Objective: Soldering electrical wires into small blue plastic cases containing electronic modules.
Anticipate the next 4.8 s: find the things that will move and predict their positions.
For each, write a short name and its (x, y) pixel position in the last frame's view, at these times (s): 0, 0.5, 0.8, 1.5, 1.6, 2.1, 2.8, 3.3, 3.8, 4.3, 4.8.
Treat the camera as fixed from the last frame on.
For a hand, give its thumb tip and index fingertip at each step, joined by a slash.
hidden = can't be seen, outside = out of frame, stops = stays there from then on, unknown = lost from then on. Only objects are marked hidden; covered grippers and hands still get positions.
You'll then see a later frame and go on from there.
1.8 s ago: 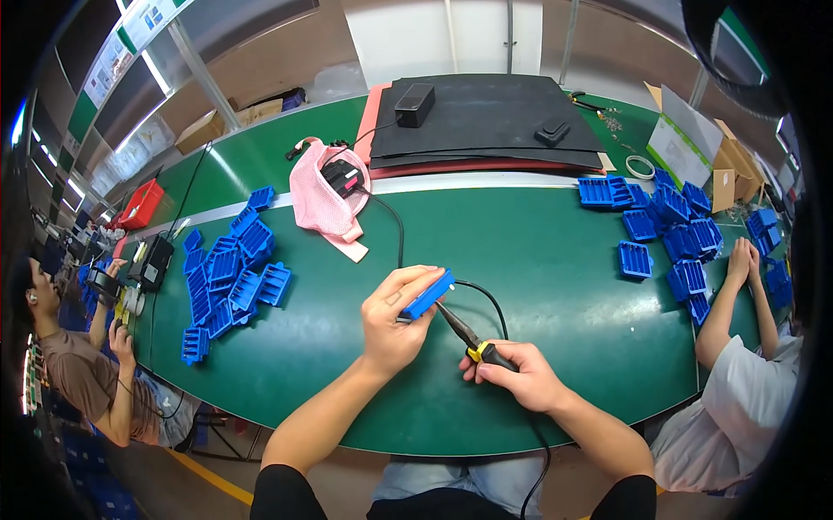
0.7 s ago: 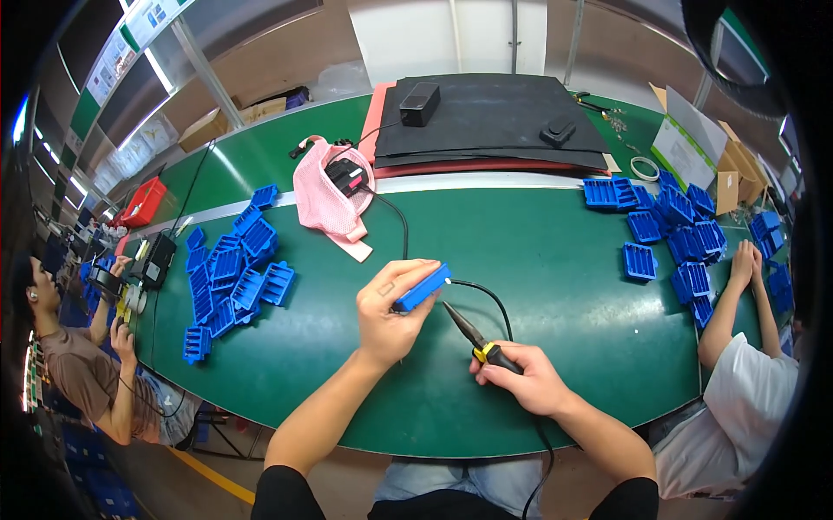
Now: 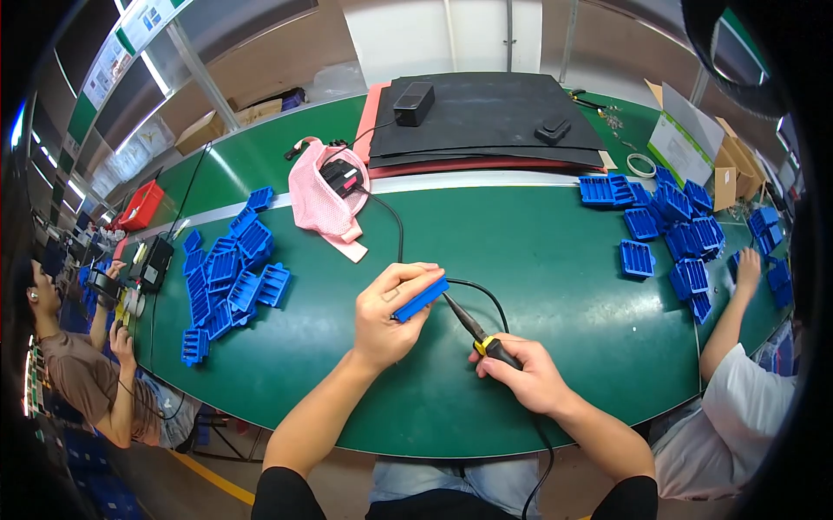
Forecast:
small blue plastic case: (420, 299) (422, 298) (426, 295) (430, 295) (431, 295) (430, 294) (433, 295) (470, 332) (486, 341) (496, 331) (492, 337)
yellow and black needle-nose pliers: (484, 342) (485, 342) (486, 345) (471, 358) (471, 358) (472, 362) (538, 287) stops
left hand: (431, 298)/(441, 273) (427, 298)/(443, 274) (424, 297)/(443, 277) (447, 299)/(444, 266) (446, 299)/(444, 266) (444, 301)/(446, 268) (445, 305)/(443, 277) (469, 342)/(482, 309) (463, 349)/(482, 327) (468, 358)/(489, 319) (458, 349)/(481, 323)
right hand: (484, 363)/(479, 368) (484, 362)/(489, 371) (488, 365)/(489, 374) (473, 381)/(470, 385) (472, 382)/(473, 386) (472, 384)/(477, 391) (535, 310)/(544, 307) (512, 336)/(532, 278) (490, 356)/(491, 333) (500, 346)/(503, 325) (502, 348)/(503, 330)

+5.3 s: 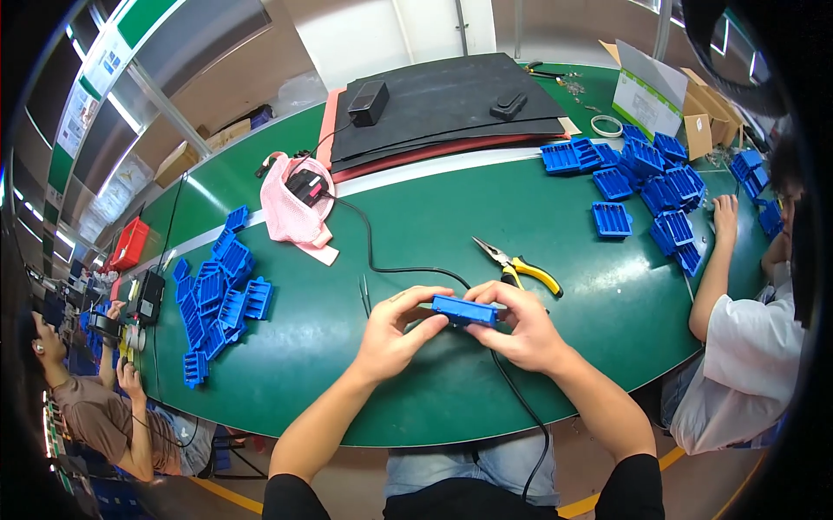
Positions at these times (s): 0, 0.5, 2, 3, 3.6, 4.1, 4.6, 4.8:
small blue plastic case: (465, 312) (469, 319) (462, 322) (460, 329) (456, 353) (456, 324) (460, 330) (462, 331)
left hand: (445, 324)/(450, 294) (445, 321)/(453, 300) (459, 333)/(451, 304) (458, 336)/(447, 315) (455, 362)/(451, 336) (460, 332)/(450, 323) (471, 343)/(461, 333) (472, 345)/(463, 333)
right hand: (473, 331)/(478, 314) (463, 337)/(471, 321) (460, 341)/(467, 326) (457, 350)/(465, 335) (455, 368)/(469, 355) (471, 328)/(465, 312) (480, 315)/(469, 316) (482, 317)/(470, 320)

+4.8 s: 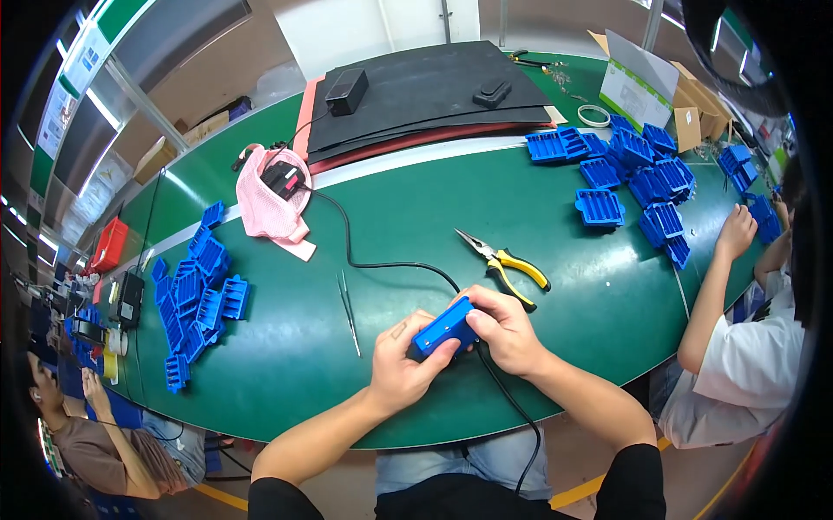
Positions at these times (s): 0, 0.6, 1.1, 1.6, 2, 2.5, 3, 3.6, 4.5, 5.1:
small blue plastic case: (445, 329) (453, 333) (466, 343) (471, 351) (449, 331) (443, 313) (446, 311) (446, 308) (447, 309) (449, 295)
left hand: (456, 343)/(447, 332) (462, 346)/(451, 337) (464, 352)/(454, 345) (464, 361)/(457, 350) (454, 343)/(443, 325) (434, 329)/(430, 306) (431, 325)/(432, 302) (424, 328)/(428, 296) (414, 326)/(423, 300) (395, 297)/(414, 290)
right hand: (466, 315)/(453, 317) (473, 315)/(459, 323) (490, 334)/(463, 330) (493, 343)/(469, 340) (469, 332)/(457, 321) (463, 330)/(449, 282) (461, 323)/(452, 302) (461, 319)/(458, 296) (466, 313)/(459, 296) (466, 307)/(469, 285)

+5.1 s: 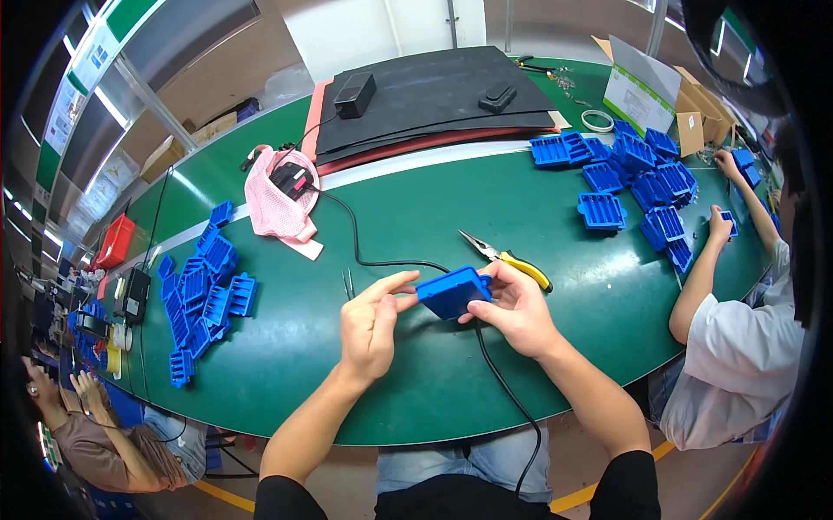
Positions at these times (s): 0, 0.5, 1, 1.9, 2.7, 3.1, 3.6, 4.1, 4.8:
small blue plastic case: (453, 294) (455, 317) (452, 326) (446, 333) (446, 325) (446, 323) (446, 321) (442, 334) (440, 340)
left hand: (400, 295)/(419, 289) (434, 319)/(440, 295) (434, 324)/(442, 303) (433, 328)/(437, 315) (440, 336)/(439, 294) (455, 339)/(442, 293) (456, 337)/(439, 295) (456, 352)/(435, 312) (449, 358)/(441, 311)
right hand: (469, 306)/(472, 284) (443, 336)/(466, 311) (440, 343)/(458, 328) (438, 347)/(448, 332) (436, 345)/(447, 327) (439, 345)/(441, 322) (440, 344)/(439, 319) (435, 352)/(448, 332) (436, 352)/(452, 336)

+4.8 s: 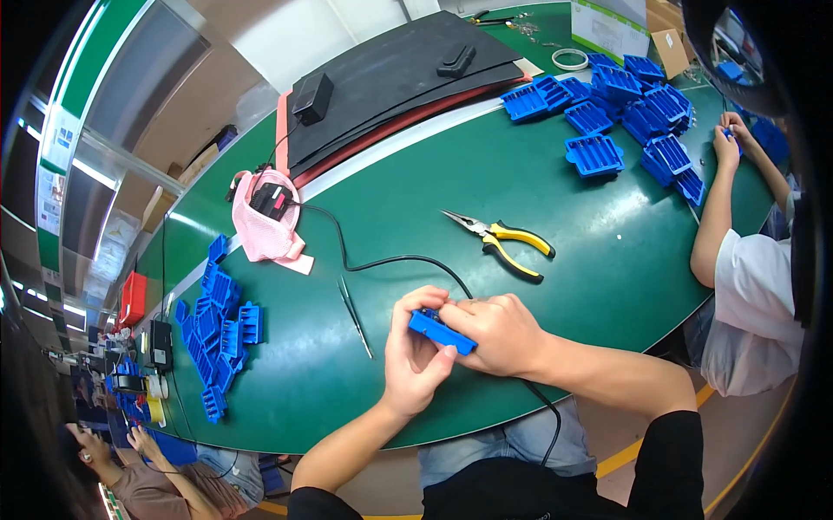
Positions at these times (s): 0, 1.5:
small blue plastic case: (441, 333) (276, 329)
left hand: (452, 351)/(436, 302) (277, 345)/(270, 326)
right hand: (442, 345)/(455, 325) (480, 297)/(497, 280)

